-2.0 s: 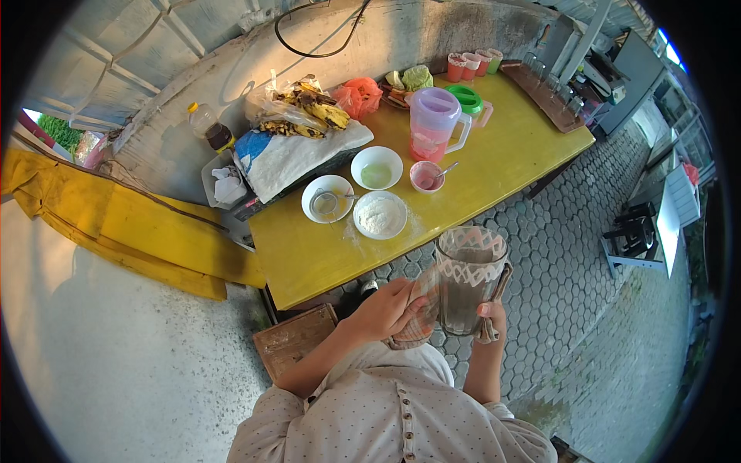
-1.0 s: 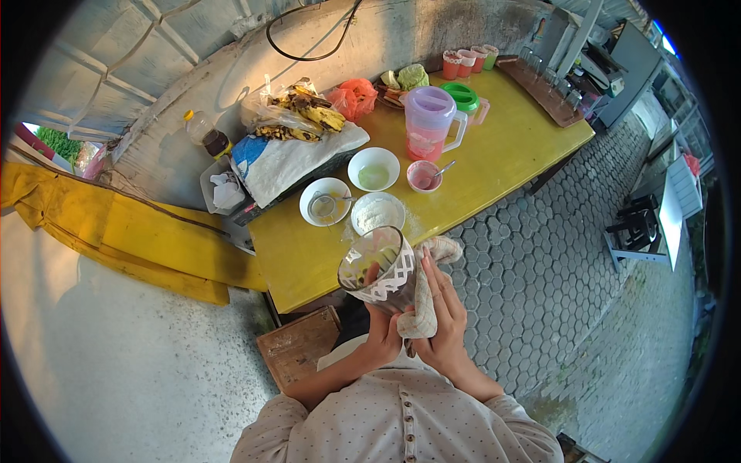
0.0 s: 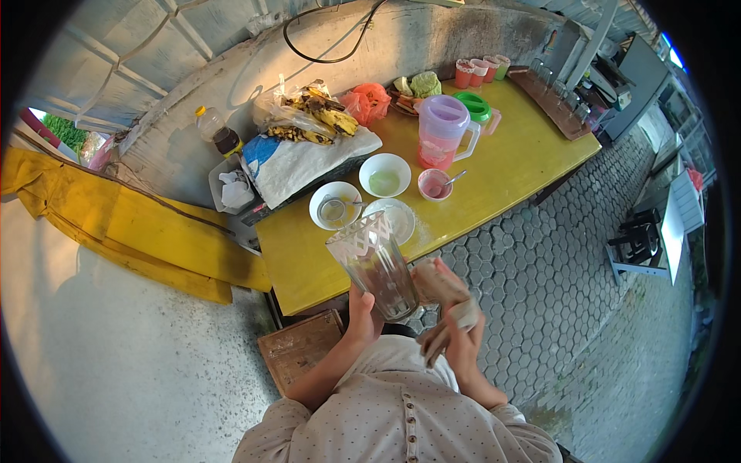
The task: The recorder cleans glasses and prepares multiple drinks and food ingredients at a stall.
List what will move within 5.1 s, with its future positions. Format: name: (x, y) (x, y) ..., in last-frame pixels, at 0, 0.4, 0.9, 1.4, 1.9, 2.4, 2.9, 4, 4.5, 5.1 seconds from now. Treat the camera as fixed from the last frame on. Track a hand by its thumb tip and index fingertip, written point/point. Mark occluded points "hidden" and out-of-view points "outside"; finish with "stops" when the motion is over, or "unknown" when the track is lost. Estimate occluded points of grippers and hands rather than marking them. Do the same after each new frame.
drinking glass with white lattice rim: (374, 266) (379, 266) (400, 274) (368, 273) (384, 260) (365, 258) (365, 266) (405, 294) (431, 318) (389, 247)
beige checked cloth: (446, 307) (413, 309) (433, 307) (433, 297) (432, 290) (404, 293) (405, 301) (435, 256) (424, 267) (423, 291)
left hand: (359, 289)/(383, 257) (376, 289)/(387, 262) (377, 303)/(393, 248) (397, 309)/(389, 259) (421, 326)/(385, 252) (360, 301)/(364, 253) (330, 292)/(366, 254) (425, 317)/(392, 265) (428, 317)/(412, 287) (407, 291)/(385, 229)
right hand: (445, 312)/(444, 276) (399, 314)/(419, 259) (414, 321)/(419, 272) (441, 285)/(430, 261) (454, 274)/(437, 260) (390, 311)/(397, 273) (374, 316)/(389, 275) (432, 256)/(394, 260) (419, 267)/(405, 263) (429, 249)/(414, 252)

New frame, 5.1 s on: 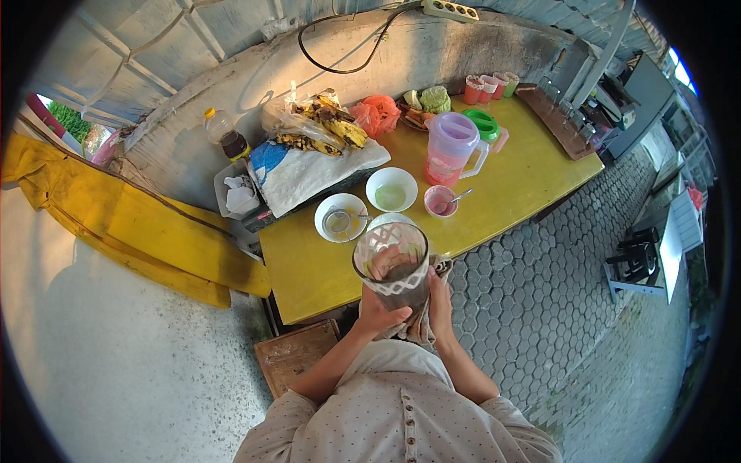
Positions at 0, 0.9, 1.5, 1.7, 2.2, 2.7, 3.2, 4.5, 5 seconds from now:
drinking glass with white lattice rim: (394, 266) (403, 252) (444, 261) (440, 266) (410, 268) (328, 286) (251, 283) (489, 223) (499, 206)
beige checked cloth: (425, 310) (422, 296) (445, 307) (450, 308) (432, 299) (377, 305) (314, 292) (303, 288) (303, 288)
left hand: (411, 311)/(390, 248) (404, 298)/(382, 235) (410, 303)/(400, 293) (403, 304)/(394, 302) (401, 317)/(386, 285) (356, 305)/(334, 279) (258, 283)/(253, 274) (503, 239)/(486, 218) (511, 222)/(493, 202)
right hand: (433, 269)/(418, 271) (408, 302)/(413, 251) (463, 276)/(446, 252) (456, 281)/(436, 257) (412, 300)/(419, 267) (371, 303)/(366, 288) (304, 272)/(299, 279) (524, 247)/(520, 247) (505, 155)/(507, 150)

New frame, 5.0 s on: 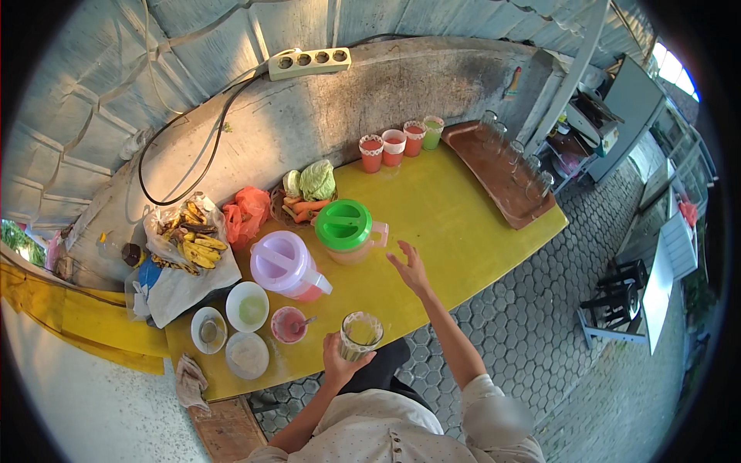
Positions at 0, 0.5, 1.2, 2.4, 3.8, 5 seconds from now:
drinking glass with white lattice rim: (359, 336) (373, 309) (382, 298) (387, 291) stops
pitcher with green lid: (345, 230) (353, 229) (434, 251) (404, 270) (408, 269) (412, 264)
left hand: (373, 353)/(350, 331) (388, 311)/(365, 302) (386, 303)/(366, 292) stops
right hand: (391, 256)/(401, 244) (379, 240)/(390, 253) (475, 254)/(488, 262) (454, 258)/(475, 255) (457, 255)/(481, 251) (464, 248)/(486, 245)

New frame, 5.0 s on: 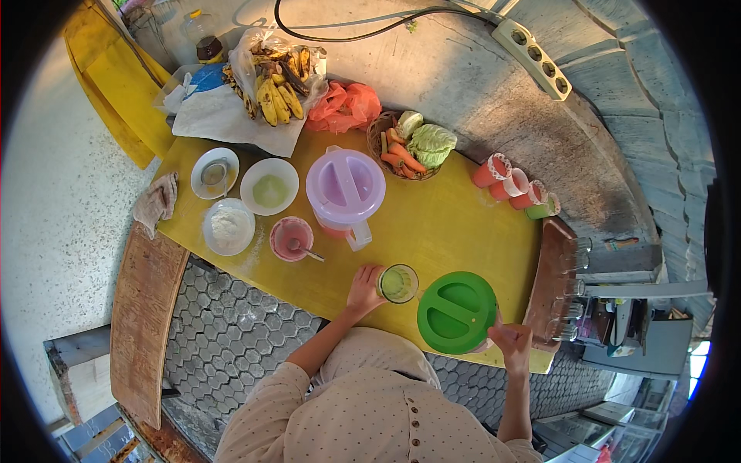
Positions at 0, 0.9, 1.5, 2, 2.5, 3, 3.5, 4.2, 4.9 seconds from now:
pitcher with green lid: (457, 313) (470, 315) (474, 318) (476, 319) (478, 320) (473, 321) (465, 320) (452, 319) (451, 313)
right hand: (493, 330)/(507, 346) (506, 338)/(513, 336) (514, 335)/(522, 341) (516, 337)/(525, 343) (517, 340)/(527, 340) (512, 340)/(527, 339) (500, 338)/(513, 353) (483, 340)/(493, 353) (489, 338)/(484, 350)

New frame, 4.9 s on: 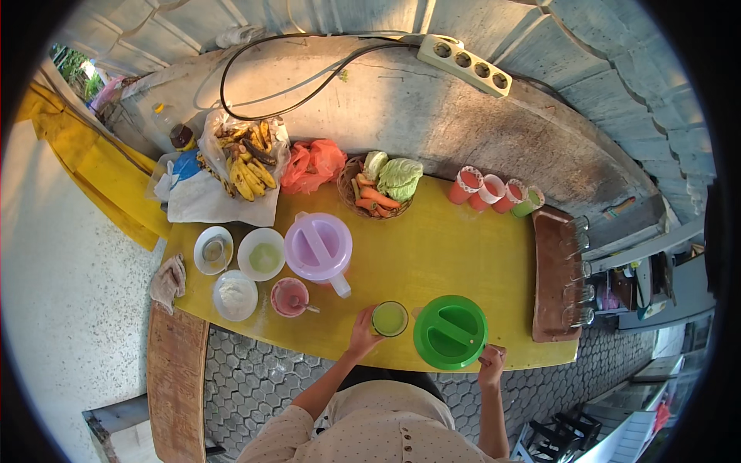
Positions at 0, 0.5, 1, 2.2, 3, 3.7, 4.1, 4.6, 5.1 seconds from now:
drinking glass with white lattice rim: (388, 319) (404, 292) (437, 234) (441, 175) stops
beige checked cloth: (167, 281) (167, 281) (167, 281) (167, 281) (167, 281) (167, 281) (167, 281) (178, 281) (184, 317)
pitcher with green lid: (450, 332) (479, 321) (473, 333) (472, 327) (471, 317) (474, 297) stops
left hand: (388, 335)/(379, 307) (400, 309)/(391, 287) (433, 253)/(421, 238) (436, 195)/(423, 186) (421, 257)/(415, 255) (313, 350)/(313, 350) (241, 361)/(232, 359) (194, 289)/(178, 274) (180, 333)/(177, 319)
right hand: (490, 348)/(489, 360) (506, 346)/(501, 360) (506, 347)/(499, 354) (515, 321)/(506, 334) (508, 320)/(499, 323) (506, 294)/(519, 290) (294, 346)/(296, 337) (235, 330)/(231, 320) (178, 310)/(182, 319)

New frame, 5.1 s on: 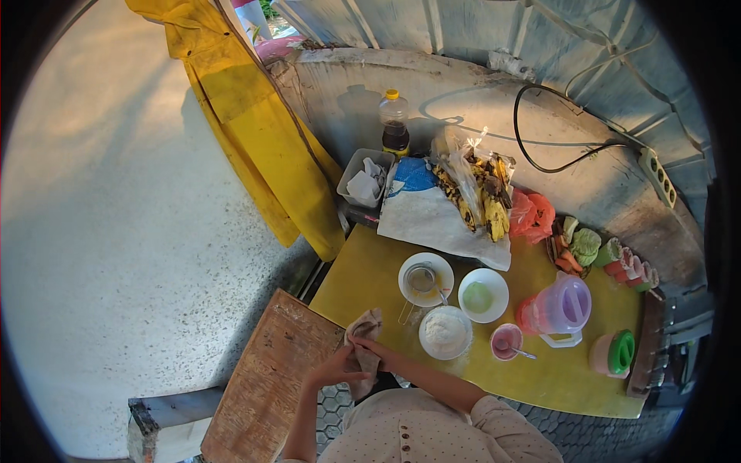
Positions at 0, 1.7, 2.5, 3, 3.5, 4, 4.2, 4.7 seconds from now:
beige checked cloth: (364, 347) (486, 390) (472, 355) (457, 339) (444, 330) (437, 337) (378, 341) (348, 330)
white bowl of flour: (445, 332) (445, 333) (371, 352) (355, 355) (348, 354) (330, 361) (322, 365) (302, 370)
left hand: (363, 367)/(352, 347) (420, 328)/(422, 321) (340, 350)/(346, 341) (325, 356)/(332, 346) (319, 357)/(326, 345) (305, 363)/(312, 351) (296, 366)/(304, 355) (277, 369)/(284, 356)
right hand: (354, 337)/(349, 346) (480, 386)/(496, 381) (460, 357)/(479, 344) (448, 328)/(460, 315) (431, 325)/(440, 307) (422, 338)/(431, 320) (379, 344)/(384, 327) (347, 334)/(351, 319)

